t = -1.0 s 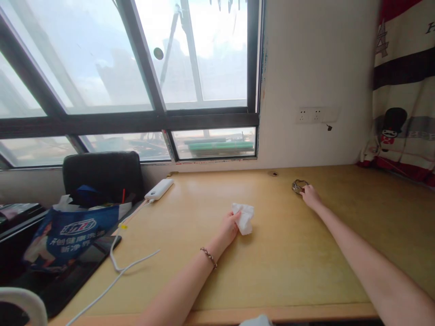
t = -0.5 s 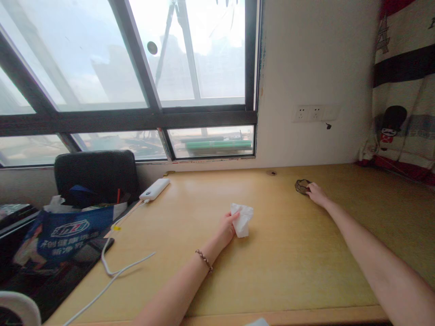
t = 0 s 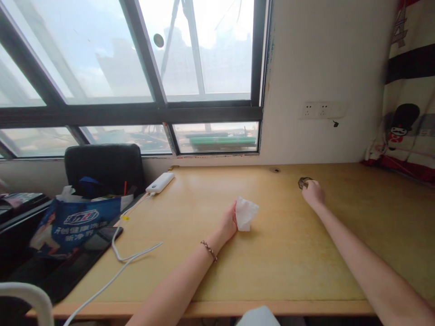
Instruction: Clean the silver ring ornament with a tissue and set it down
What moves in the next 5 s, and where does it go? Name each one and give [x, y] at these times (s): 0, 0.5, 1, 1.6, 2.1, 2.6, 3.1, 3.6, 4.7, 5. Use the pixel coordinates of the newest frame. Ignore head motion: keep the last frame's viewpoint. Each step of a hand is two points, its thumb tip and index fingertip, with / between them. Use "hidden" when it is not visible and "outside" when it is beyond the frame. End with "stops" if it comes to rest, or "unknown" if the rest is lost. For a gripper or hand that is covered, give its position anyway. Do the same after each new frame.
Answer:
white tissue: [246, 214] [248, 217] [254, 210] [251, 213] [252, 210] [250, 209] [251, 208] [256, 209] [258, 221] [256, 215]
left hand: [238, 201]/[245, 204] [241, 202]/[249, 209] [247, 208]/[250, 209] [249, 211]/[249, 207] [243, 207]/[245, 205] [238, 214]/[240, 211] [238, 212]/[239, 213] [244, 219]/[247, 221] unknown

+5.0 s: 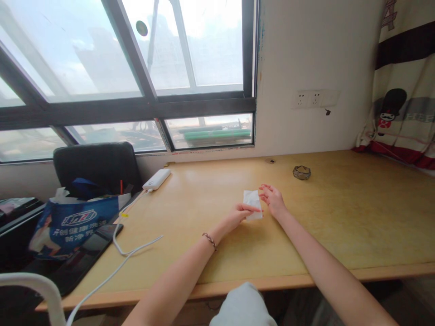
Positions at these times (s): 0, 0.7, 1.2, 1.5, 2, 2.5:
white tissue: [252, 203] [247, 200] [250, 204] [252, 202] [253, 199] [252, 190]
left hand: [255, 213]/[260, 211] [251, 206]/[256, 211] [252, 212]/[254, 218] [251, 213]/[256, 220] [249, 209]/[254, 216] [240, 198]/[245, 200]
right hand: [263, 187]/[263, 186] [261, 192]/[243, 204] [263, 188]/[244, 197] [266, 185]/[247, 190] [269, 181]/[253, 184] [273, 179]/[259, 181]

